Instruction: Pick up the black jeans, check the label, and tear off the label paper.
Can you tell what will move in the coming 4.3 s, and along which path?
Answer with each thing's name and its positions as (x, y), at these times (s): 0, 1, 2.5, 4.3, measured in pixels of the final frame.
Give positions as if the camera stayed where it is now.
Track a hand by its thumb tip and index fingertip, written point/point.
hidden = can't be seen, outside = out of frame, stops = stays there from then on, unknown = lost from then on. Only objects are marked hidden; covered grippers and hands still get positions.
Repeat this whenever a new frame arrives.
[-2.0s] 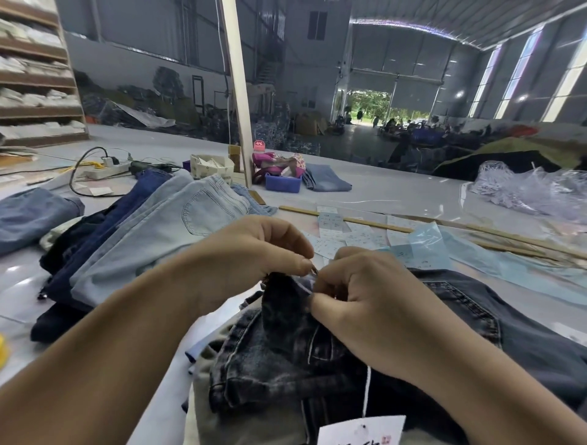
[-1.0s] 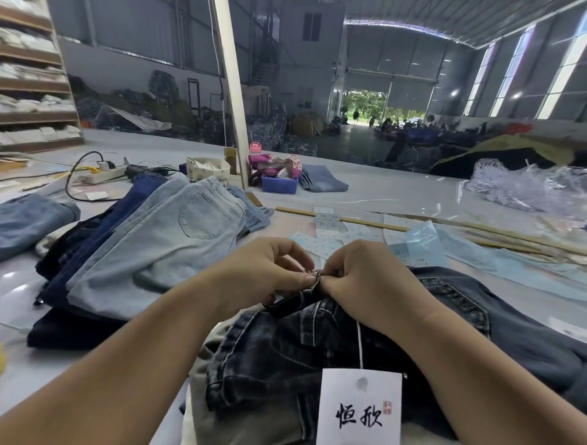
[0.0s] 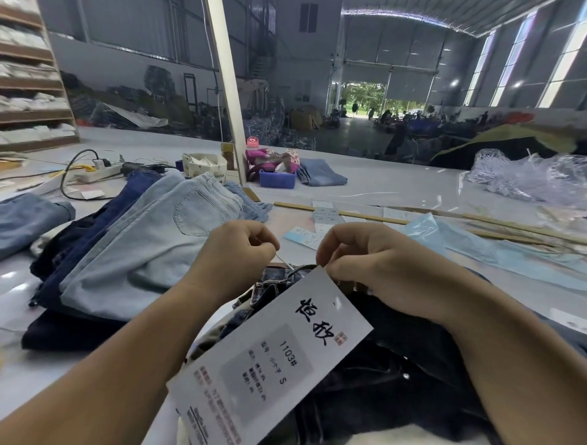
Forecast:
black jeans: (404, 353) (416, 376) stops
white hang tag with string: (272, 362) (243, 364) (366, 346) (330, 300)
left hand: (265, 246)/(280, 251) (282, 231)/(290, 233) (331, 227)/(338, 217) (338, 248)/(331, 265)
right hand: (323, 269)/(315, 272) (277, 306)/(291, 315) (346, 229)/(343, 219) (347, 256)/(343, 243)

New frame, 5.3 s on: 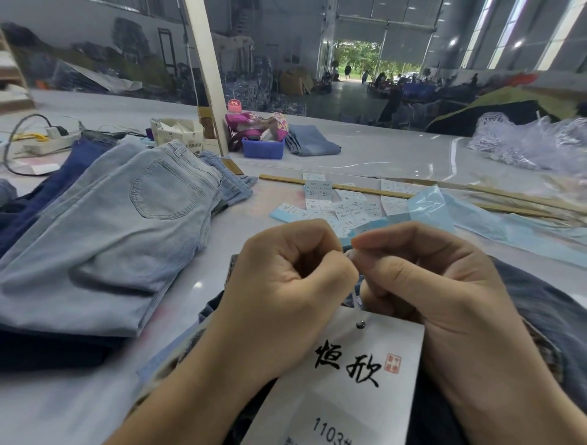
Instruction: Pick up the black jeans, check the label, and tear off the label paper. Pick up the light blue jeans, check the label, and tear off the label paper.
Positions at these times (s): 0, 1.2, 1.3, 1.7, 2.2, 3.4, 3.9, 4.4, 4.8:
black jeans: (440, 413) (462, 343) (466, 335) (456, 308) (393, 265) (432, 352) stops
white hang tag with string: (339, 399) (271, 442) (257, 436) (274, 421) hidden hidden hidden hidden hidden
light blue jeans: (115, 240) (115, 240) (115, 240) (115, 240) (113, 217) (399, 127) hidden hidden (543, 278)
left hand: (345, 260)/(333, 291) (297, 322)/(290, 324) (269, 345)/(269, 344) (208, 357)/(241, 325) (160, 270)/(113, 220) unknown
right hand: (354, 272)/(349, 257) (299, 292)/(306, 300) (307, 305)/(326, 325) (276, 334)/(324, 359) (192, 261)/(234, 255) (479, 158)/(496, 168) unknown

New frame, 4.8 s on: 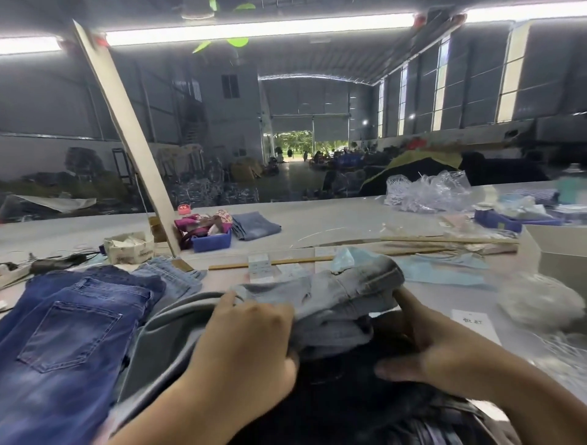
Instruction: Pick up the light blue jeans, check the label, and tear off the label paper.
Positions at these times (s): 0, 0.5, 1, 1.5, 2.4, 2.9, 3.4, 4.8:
light blue jeans: (289, 317) (281, 274) (284, 256) (339, 322) (371, 329) (331, 324) (300, 314) (281, 327)
left hand: (294, 354)/(286, 338) (219, 267)/(219, 278) (199, 246)/(188, 247) (367, 360)/(341, 296) (399, 354)/(390, 315) unknown
right hand: (370, 374)/(352, 287) (293, 344)/(307, 280) (397, 234)/(381, 204) (347, 370)/(365, 276) (407, 300)/(395, 306) (345, 298)/(331, 283) (328, 314)/(349, 286) (272, 263)/(270, 290)

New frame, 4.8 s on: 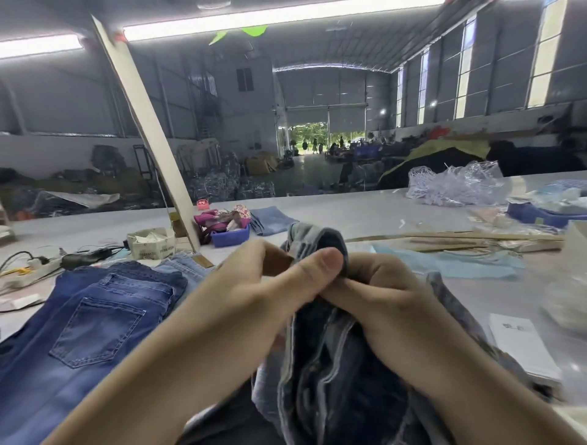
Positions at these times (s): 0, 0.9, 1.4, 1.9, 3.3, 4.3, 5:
light blue jeans: (330, 358) (323, 376) (320, 375) (312, 373) (301, 383) (299, 391) (295, 393)
left hand: (346, 274)/(327, 273) (333, 315)/(320, 289) (289, 297)/(286, 299) (275, 317)/(294, 307) (264, 331)/(269, 328) (260, 329)/(262, 344) (258, 342)/(268, 327)
right hand: (309, 274)/(306, 303) (315, 289)/(292, 303) (315, 293)/(299, 304) (307, 287)/(312, 320) (294, 307)/(300, 333) (262, 311)/(284, 327) (253, 320)/(283, 331)

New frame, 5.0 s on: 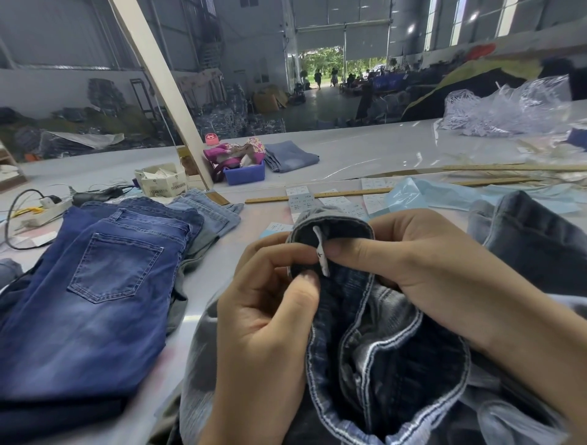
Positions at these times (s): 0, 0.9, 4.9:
left hand: (321, 282)/(331, 262) (346, 277)/(339, 268) unknown

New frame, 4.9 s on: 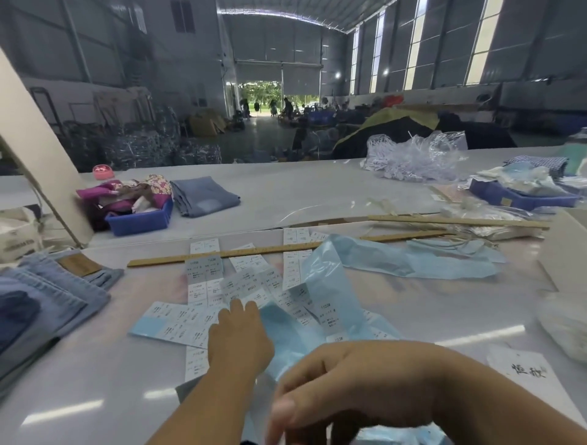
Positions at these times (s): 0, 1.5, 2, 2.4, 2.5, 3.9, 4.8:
blue label backing strip: (330, 294) (337, 312) (323, 313) (322, 315) (323, 314) (392, 332) (392, 332)
small printed sticker label: hidden (275, 349) (265, 341) (277, 335) (278, 334) (401, 283) outside

